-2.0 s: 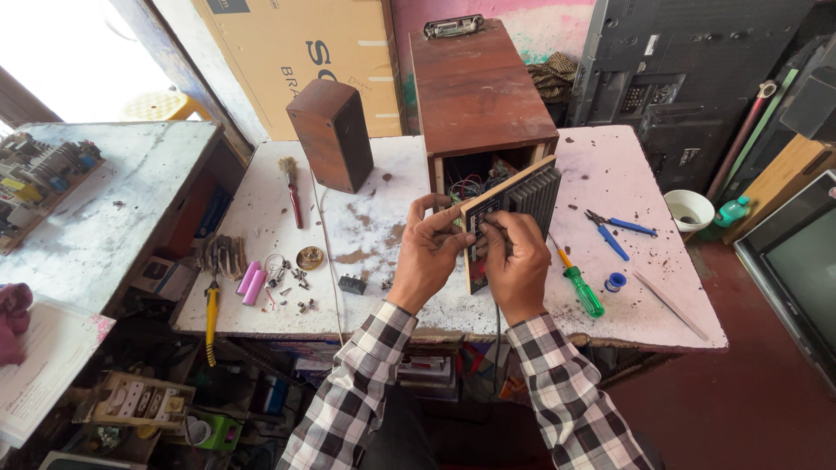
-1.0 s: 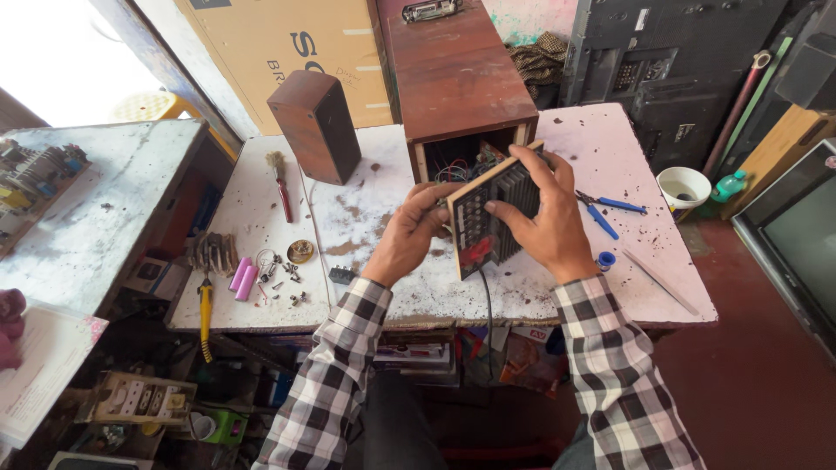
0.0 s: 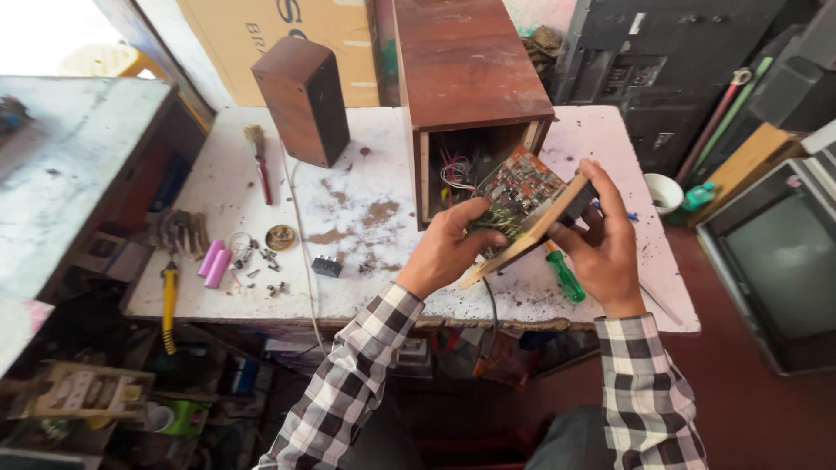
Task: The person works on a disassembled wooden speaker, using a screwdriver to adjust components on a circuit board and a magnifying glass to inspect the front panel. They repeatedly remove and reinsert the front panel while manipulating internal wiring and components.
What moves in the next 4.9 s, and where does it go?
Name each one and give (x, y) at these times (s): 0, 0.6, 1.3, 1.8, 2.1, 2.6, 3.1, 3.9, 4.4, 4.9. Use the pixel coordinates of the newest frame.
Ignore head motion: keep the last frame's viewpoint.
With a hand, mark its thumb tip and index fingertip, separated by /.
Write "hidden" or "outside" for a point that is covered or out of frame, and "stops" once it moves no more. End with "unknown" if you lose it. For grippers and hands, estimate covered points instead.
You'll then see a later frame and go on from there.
speaker panel with circuit boards and black heatsink: (528, 219) (506, 237) (514, 237) (506, 223) (517, 230) (524, 227) (497, 249) (480, 251) stops
left hand: (503, 240)/(501, 218) (475, 242)/(465, 204) (448, 248)/(439, 237) (472, 255)/(441, 223) (472, 269)/(457, 239) (457, 263)/(426, 230) (420, 281)/(426, 246) (434, 294)/(420, 258) (461, 288)/(453, 269) (480, 257)/(475, 260)
right hand: (549, 231)/(582, 167) (539, 271)/(565, 239) (505, 275)/(555, 232) (558, 239)/(576, 213) (578, 226)/(583, 206) (598, 228)/(593, 208) (565, 253)/(544, 230) (561, 268)/(555, 256) (610, 264)/(609, 256) (541, 246)/(547, 253)

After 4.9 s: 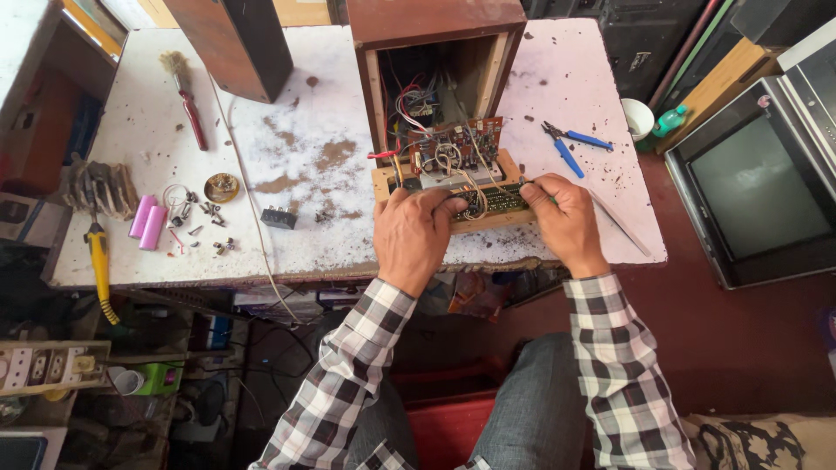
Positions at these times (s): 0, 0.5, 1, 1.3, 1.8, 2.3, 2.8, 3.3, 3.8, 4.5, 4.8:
green and yellow screwdriver: (527, 205) (527, 205) (527, 205) (527, 205) (546, 190) (478, 373) (357, 454) (410, 340) (358, 350) (396, 282) (408, 246)
left hand: (454, 200)/(449, 203) (458, 211)/(443, 198) (421, 361)/(417, 345) (374, 379)/(372, 362) (487, 374)/(491, 362) (476, 319)/(502, 322) outside/(22, 366) (365, 343)/(407, 296) (388, 359)/(381, 342) (371, 298)/(359, 273) (403, 236)/(433, 230)
right hand: (521, 186)/(526, 193) (553, 192)/(545, 187) (469, 318)/(471, 311) (490, 274)/(491, 270) (547, 202)/(559, 203) (485, 367)/(484, 339) (358, 423)/(361, 405) (440, 329)/(448, 292) (407, 371)/(408, 343) (465, 320)/(459, 280) (481, 284)/(472, 250)

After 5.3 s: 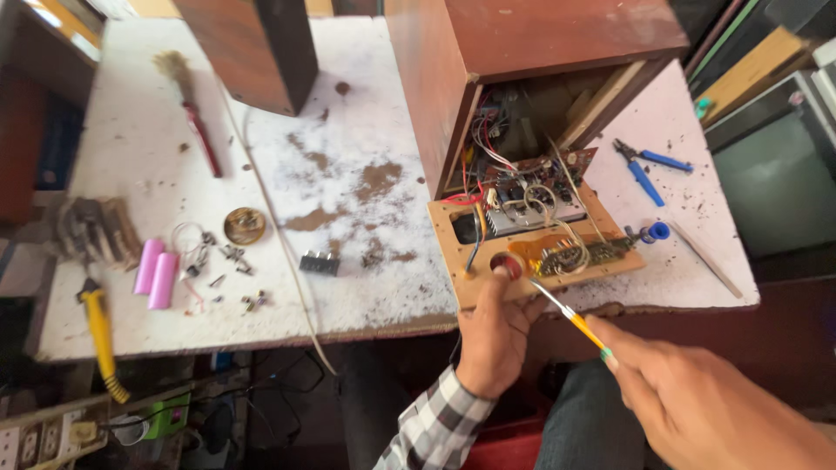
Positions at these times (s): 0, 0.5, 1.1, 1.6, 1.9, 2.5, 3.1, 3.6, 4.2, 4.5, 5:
speaker panel with circuit boards and black heatsink: (533, 235) (538, 237) (527, 246) (536, 248) (543, 246) (546, 246) (544, 241) (546, 240) (547, 237) (544, 237) (562, 224)
green and yellow screwdriver: (594, 339) (574, 357) (585, 314) (595, 319) (595, 327) (606, 335) (603, 346) (589, 329) (606, 335) (628, 349) (730, 364)
left hand: (500, 271)/(510, 256) (490, 260)/(513, 250) (479, 267)/(517, 268) (492, 274)/(513, 285) (503, 277)/(526, 287) (505, 278)/(529, 286) (507, 277)/(527, 283) (513, 277)/(535, 283) (512, 286)/(531, 290) (535, 289)/(567, 310) (562, 279)/(552, 279)
right hand: (620, 381)/(596, 323) (588, 426)/(590, 366) (583, 366)/(580, 319) (591, 360)/(584, 334) (594, 372)/(587, 338) (601, 369)/(594, 343) (600, 385)/(594, 346) (581, 377)/(584, 339) (600, 368)/(587, 331) (625, 384)/(613, 349) (717, 381)/(688, 378)

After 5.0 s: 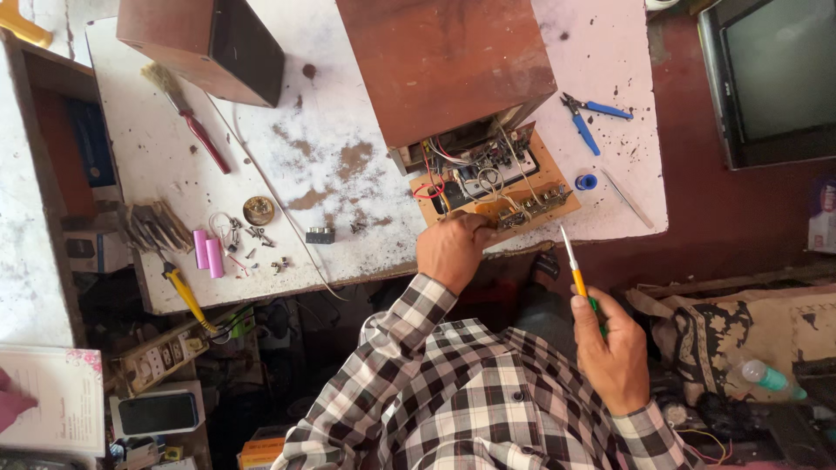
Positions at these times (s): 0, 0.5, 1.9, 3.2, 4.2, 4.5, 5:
speaker panel with circuit boards and black heatsink: (494, 187) (495, 191) (487, 196) (483, 196) (482, 193) (485, 198) (488, 205)
green and yellow screwdriver: (584, 292) (606, 303) (610, 265) (593, 250) (620, 251) (623, 248) (601, 219)
left hand: (491, 231)/(486, 229) (490, 248)/(495, 245) (471, 230)/(508, 218) (542, 221)/(543, 208) (541, 225)/(539, 211) (536, 225)/(534, 209) (530, 223)/(527, 207)
right hand: (576, 302)/(571, 295) (585, 309)/(585, 306) (602, 269)/(607, 248) (596, 255)/(593, 236) (613, 261)/(612, 245) (615, 259)/(617, 244) (591, 222)/(597, 213)

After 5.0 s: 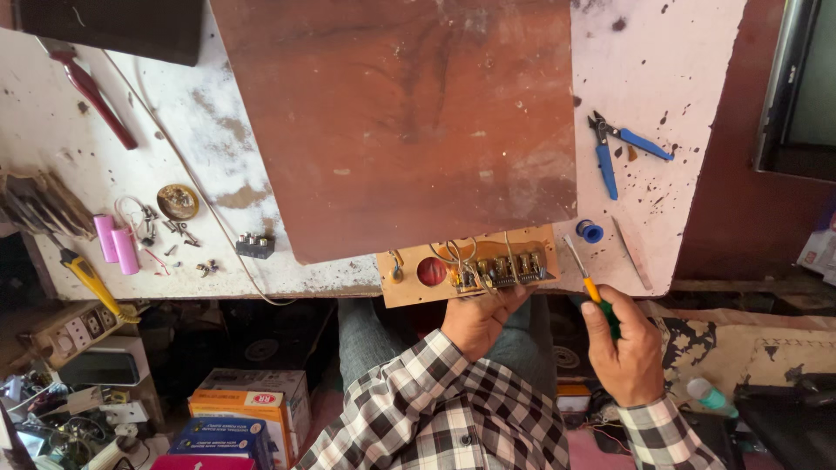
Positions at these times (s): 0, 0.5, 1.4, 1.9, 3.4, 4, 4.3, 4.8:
speaker panel with circuit boards and black heatsink: (468, 257) (469, 258) (481, 243) (469, 235) (475, 210) (478, 210) (486, 213) (476, 212)
green and yellow screwdriver: (598, 299) (608, 280) (689, 296) (624, 269) (561, 176) (569, 167) (635, 146) (622, 9)
left hand: (514, 288)/(515, 264) (515, 285)/(515, 256) (446, 302)/(468, 249) (445, 296)/(475, 236) (458, 261)/(460, 216) (460, 265)/(456, 218) (470, 267)/(466, 217) (514, 275)/(480, 278)
right hand: (585, 303)/(596, 287) (614, 302)/(609, 271) (689, 310)/(672, 281) (641, 281)/(610, 255) (598, 169)/(560, 168) (597, 163)/(561, 164) (643, 164)/(617, 142) (625, 35)/(634, 12)

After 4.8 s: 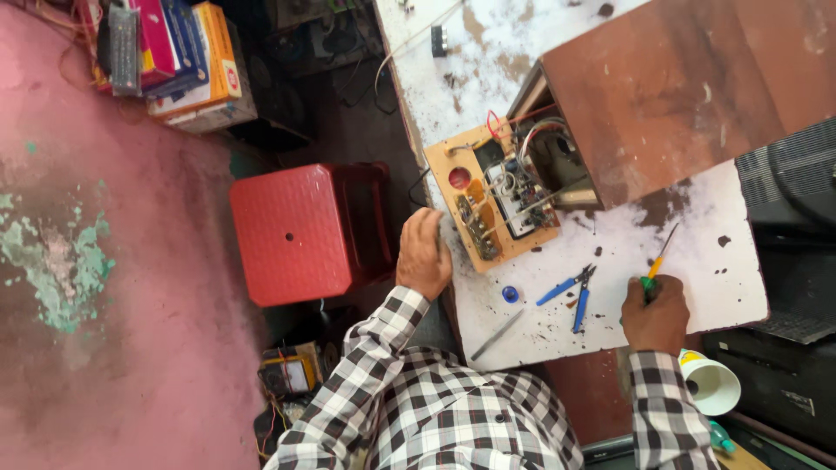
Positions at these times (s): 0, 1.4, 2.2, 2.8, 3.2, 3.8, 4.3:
speaker panel with circuit boards and black heatsink: (491, 196) (489, 173) (503, 172) (494, 183) (498, 180) (506, 170) (506, 170)
green and yellow screwdriver: (650, 275) (616, 284) stops
left hand: (439, 244)/(437, 211) (435, 184)/(477, 135) (451, 109)/(493, 109) (469, 107)/(493, 127) (471, 106)/(494, 131) (414, 87)/(430, 73) outside
right hand: (634, 283)/(650, 285) (501, 312)/(534, 313) (475, 171)/(520, 191) (465, 189)/(503, 209) (471, 189)/(506, 211) (440, 228)/(455, 240) (386, 219)/(385, 203)

